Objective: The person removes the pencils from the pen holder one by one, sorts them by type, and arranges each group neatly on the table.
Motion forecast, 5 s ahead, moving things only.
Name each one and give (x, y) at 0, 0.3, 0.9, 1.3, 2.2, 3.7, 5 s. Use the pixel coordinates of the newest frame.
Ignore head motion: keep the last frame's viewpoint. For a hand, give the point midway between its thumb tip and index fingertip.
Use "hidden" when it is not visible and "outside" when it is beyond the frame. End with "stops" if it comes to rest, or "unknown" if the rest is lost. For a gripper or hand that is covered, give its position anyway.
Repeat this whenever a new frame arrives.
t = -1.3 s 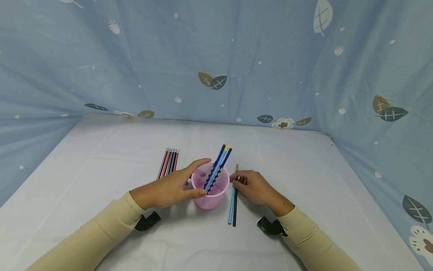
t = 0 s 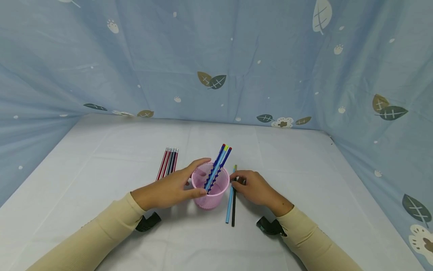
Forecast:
dark blue grooved pencil with red end: (220, 169) (220, 169) (220, 169) (220, 169) (220, 169) (221, 176) (229, 172)
right hand: (228, 184) (228, 183) (227, 183) (227, 183) (230, 173) (224, 173) (234, 169)

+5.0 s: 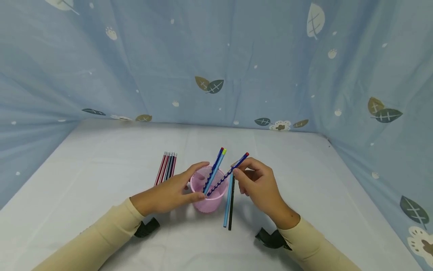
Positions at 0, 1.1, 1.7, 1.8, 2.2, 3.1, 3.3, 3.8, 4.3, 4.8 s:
dark blue grooved pencil with red end: (227, 175) (253, 168) (250, 174) (248, 176) (241, 183) (238, 196) stops
right hand: (232, 172) (261, 157) (254, 154) (251, 154) (242, 160) (235, 171) (234, 172) (233, 175) stops

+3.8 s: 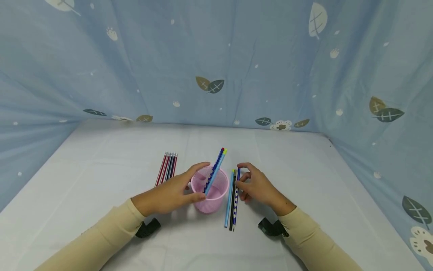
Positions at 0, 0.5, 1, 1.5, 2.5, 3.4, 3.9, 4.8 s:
right hand: (234, 175) (234, 175) (234, 177) (233, 177) (227, 173) (219, 166) (216, 170) (217, 172)

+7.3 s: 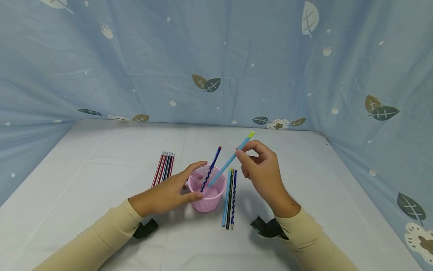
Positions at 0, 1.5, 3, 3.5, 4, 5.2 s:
light blue pencil with yellow eraser: (231, 160) (249, 158) (240, 186) (239, 190) (239, 193) (237, 196)
right hand: (237, 152) (252, 144) (238, 161) (237, 167) (236, 170) (234, 173)

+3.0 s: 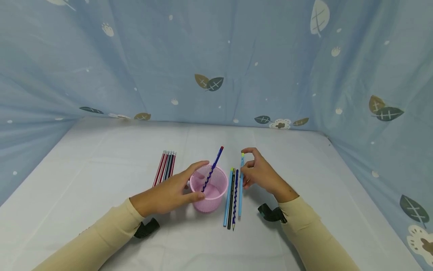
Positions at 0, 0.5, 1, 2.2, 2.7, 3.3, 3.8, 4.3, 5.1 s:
light blue pencil with yellow eraser: (242, 187) (241, 190) (241, 193) (239, 196) stops
right hand: (240, 161) (239, 167) (238, 169) (235, 172) (234, 171) (225, 164) (218, 162) (215, 166) (215, 169)

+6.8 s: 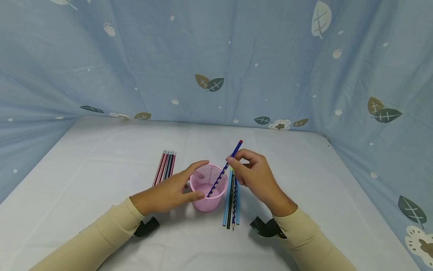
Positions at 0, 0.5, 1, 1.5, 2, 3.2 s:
dark blue grooved pencil with red end: (224, 169) (233, 164) (242, 160) (246, 160) (250, 160) (242, 193)
right hand: (226, 162) (237, 153) (245, 148) (250, 147) (251, 145) (240, 168)

